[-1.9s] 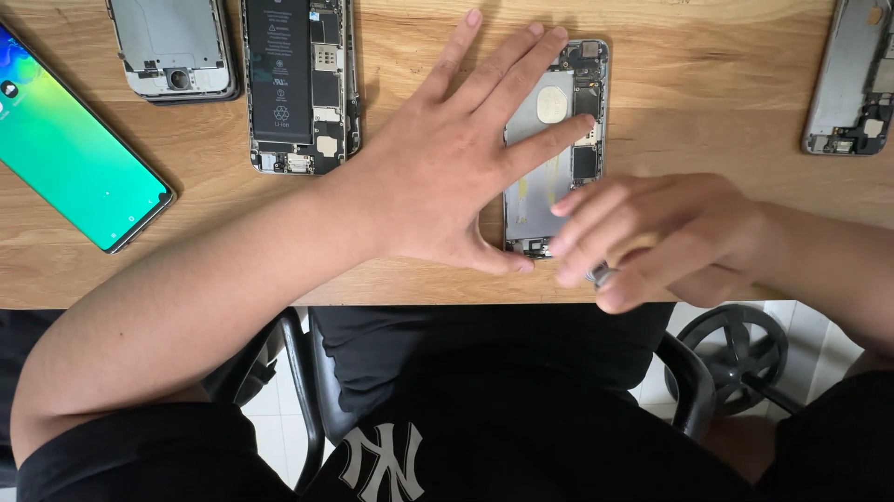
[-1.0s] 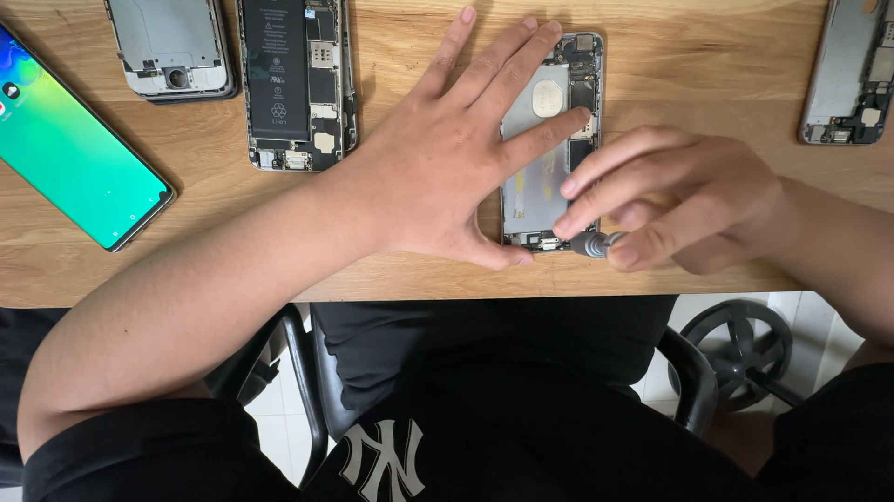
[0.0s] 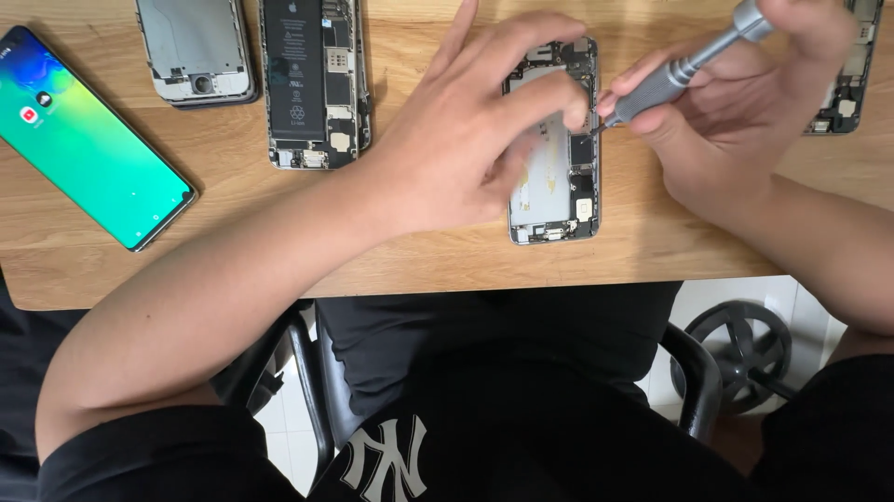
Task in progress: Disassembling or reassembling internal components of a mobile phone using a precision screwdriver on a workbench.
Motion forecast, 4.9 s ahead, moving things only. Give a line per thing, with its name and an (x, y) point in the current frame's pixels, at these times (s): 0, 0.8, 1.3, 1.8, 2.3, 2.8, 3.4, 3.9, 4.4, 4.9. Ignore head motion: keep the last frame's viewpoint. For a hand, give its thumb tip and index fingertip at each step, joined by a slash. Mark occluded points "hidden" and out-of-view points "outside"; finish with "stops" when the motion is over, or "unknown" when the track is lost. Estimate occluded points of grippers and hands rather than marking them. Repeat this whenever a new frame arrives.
silver-grey precision screwdriver: (680, 72) (572, 227) (563, 234) (573, 247) (580, 253) (572, 243) (575, 243) (570, 239) (608, 153) (645, 76)
left hand: (523, 134)/(569, 127) (554, 138)/(529, 118) (539, 134)/(537, 108) (536, 133)/(532, 110) (530, 110)/(532, 88) (523, 114)/(520, 84) (524, 115)/(519, 86) (522, 116)/(519, 86) (534, 119)/(541, 99) (573, 166)/(567, 152)
right hand: (632, 112)/(755, 20) (577, 244)/(576, 226) (550, 258)/(572, 237) (588, 284)/(554, 223) (592, 282)/(584, 273) (591, 287)/(588, 265) (586, 291)/(593, 260) (602, 216)/(588, 249) (586, 185)/(646, 104) (608, 125)/(709, 16)

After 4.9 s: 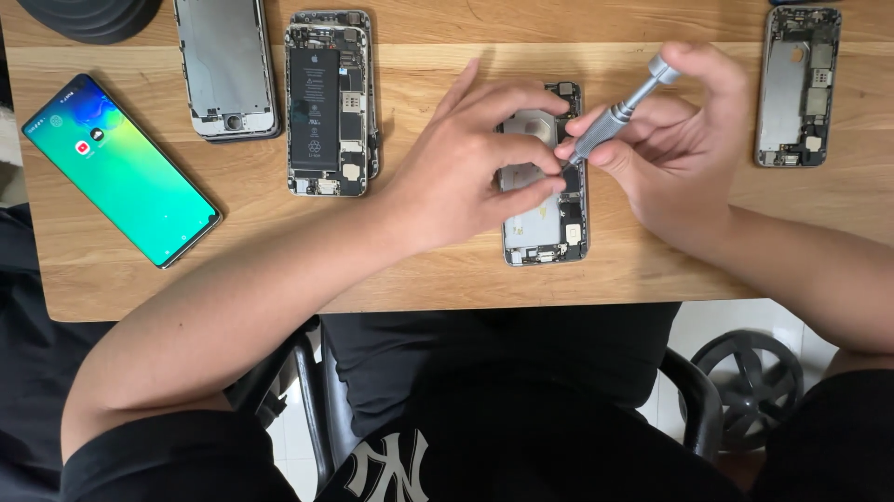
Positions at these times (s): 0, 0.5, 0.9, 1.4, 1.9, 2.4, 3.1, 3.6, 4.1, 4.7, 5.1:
silver-grey precision screwdriver: (619, 114) (581, 233) (571, 249) (574, 260) (586, 268) (576, 259) (578, 255) (587, 197) (609, 130) (535, 237) (538, 249)
left hand: (560, 192)/(554, 180) (540, 176)/(549, 151) (530, 173)/(536, 154) (526, 176)/(535, 154) (522, 174)/(531, 155) (523, 174)/(531, 154) (523, 174)/(533, 154) (524, 173)/(535, 153) (553, 195)/(550, 180) (540, 167)/(550, 139) (536, 166)/(532, 149)
right hand: (590, 156)/(667, 67) (612, 241)/(603, 216) (566, 268)/(579, 253) (574, 312)/(580, 270) (597, 298)/(590, 285) (588, 304)/(589, 276) (587, 235)/(593, 261) (581, 232)/(605, 162) (584, 168)/(657, 88) (540, 236)/(541, 225) (543, 249)/(516, 248)

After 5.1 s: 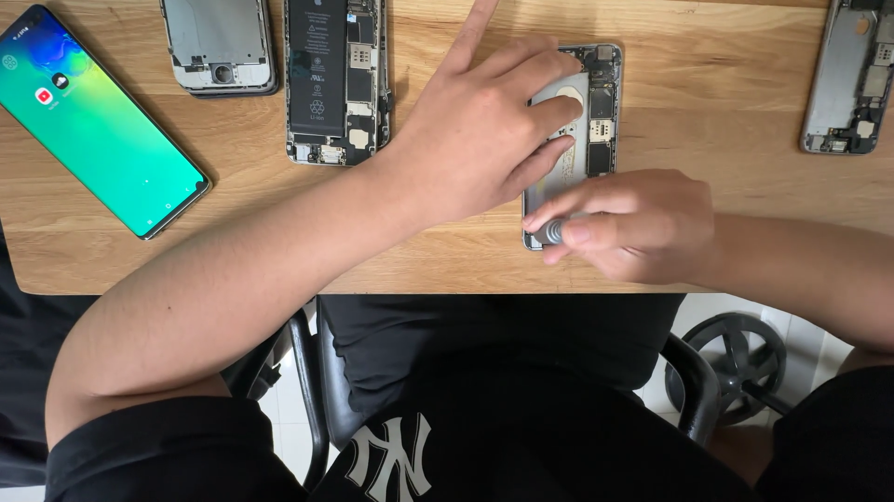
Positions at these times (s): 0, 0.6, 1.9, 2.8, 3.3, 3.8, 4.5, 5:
silver-grey precision screwdriver: (556, 231) (562, 238) (559, 240) (557, 226) (679, 51) (653, 146) (556, 231) (572, 236)
left hand: (566, 141)/(561, 121) (561, 143)/(553, 126) (564, 143)/(555, 124) (561, 141)/(556, 120) (575, 170)/(583, 141) (574, 154)/(572, 146) (564, 140)/(568, 114) (567, 140)/(567, 114)
right hand: (563, 232)/(530, 229) (558, 226)/(575, 243) (568, 222)/(576, 255) (573, 232)/(540, 220) (637, 99)/outside (619, 165)/(727, 117) (562, 225)/(565, 237) (565, 281)/(593, 248)

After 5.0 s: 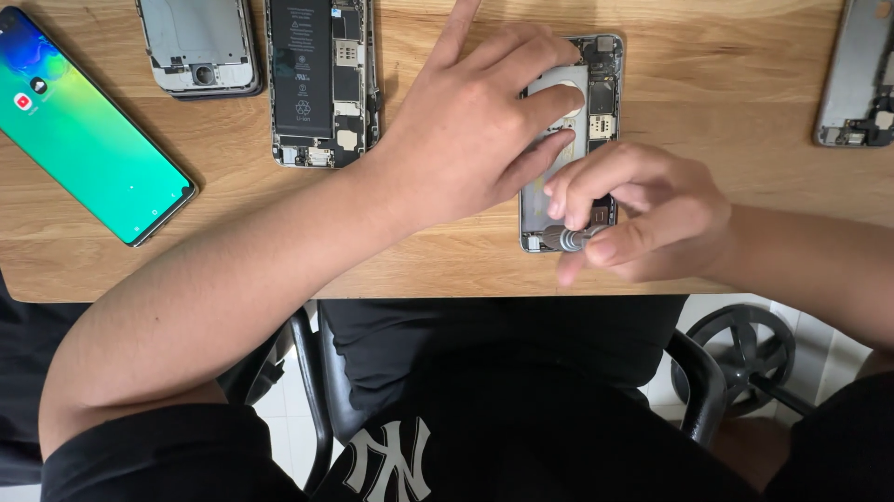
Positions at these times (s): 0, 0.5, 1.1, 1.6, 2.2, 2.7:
left hand: (565, 138)/(564, 110) (559, 128)/(559, 113) stops
right hand: (563, 285)/(590, 253) (597, 242)/(590, 264) (566, 260)/(534, 246) (578, 248)/(541, 233) (576, 269)/(535, 237) (598, 300)/(570, 232)

